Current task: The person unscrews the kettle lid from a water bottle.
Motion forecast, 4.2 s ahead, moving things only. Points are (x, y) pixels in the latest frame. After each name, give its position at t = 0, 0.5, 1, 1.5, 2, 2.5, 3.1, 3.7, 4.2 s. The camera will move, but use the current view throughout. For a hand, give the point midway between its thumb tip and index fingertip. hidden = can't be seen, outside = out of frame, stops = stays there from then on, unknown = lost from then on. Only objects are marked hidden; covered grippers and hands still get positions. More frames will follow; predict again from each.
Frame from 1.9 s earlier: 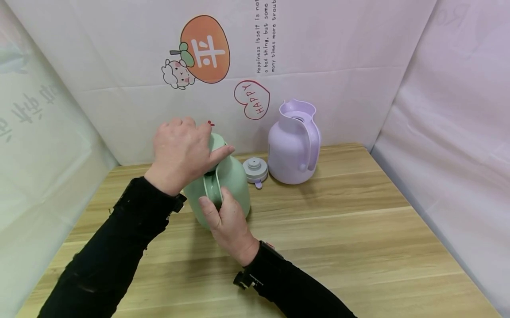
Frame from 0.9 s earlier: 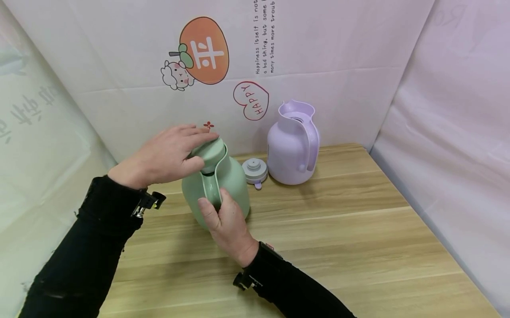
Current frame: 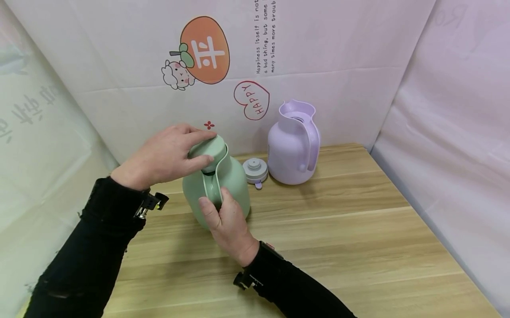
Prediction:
green and white kettle lid: (208, 153) (208, 152) (208, 151) (208, 150) (208, 150) (209, 150) (209, 147) (199, 136) (158, 136)
left hand: (219, 146) (219, 146) (220, 146) (219, 149) (215, 154) (215, 146) (215, 145) (203, 125) (156, 127)

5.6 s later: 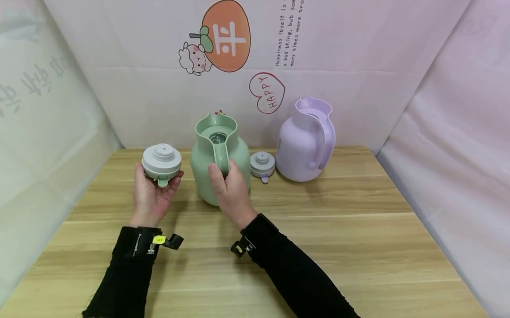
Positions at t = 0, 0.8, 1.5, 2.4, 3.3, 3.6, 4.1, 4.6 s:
green kettle: (220, 163) (219, 150) (220, 144) stops
green and white kettle lid: (162, 163) (169, 167) (171, 167) (172, 164) (177, 163) (177, 164) (180, 166) (182, 166)
left hand: (158, 159) (165, 162) (179, 174) (179, 172) (184, 173) (184, 174) (185, 175) (188, 178)
right hand: (218, 167) (219, 153) (221, 146) stops

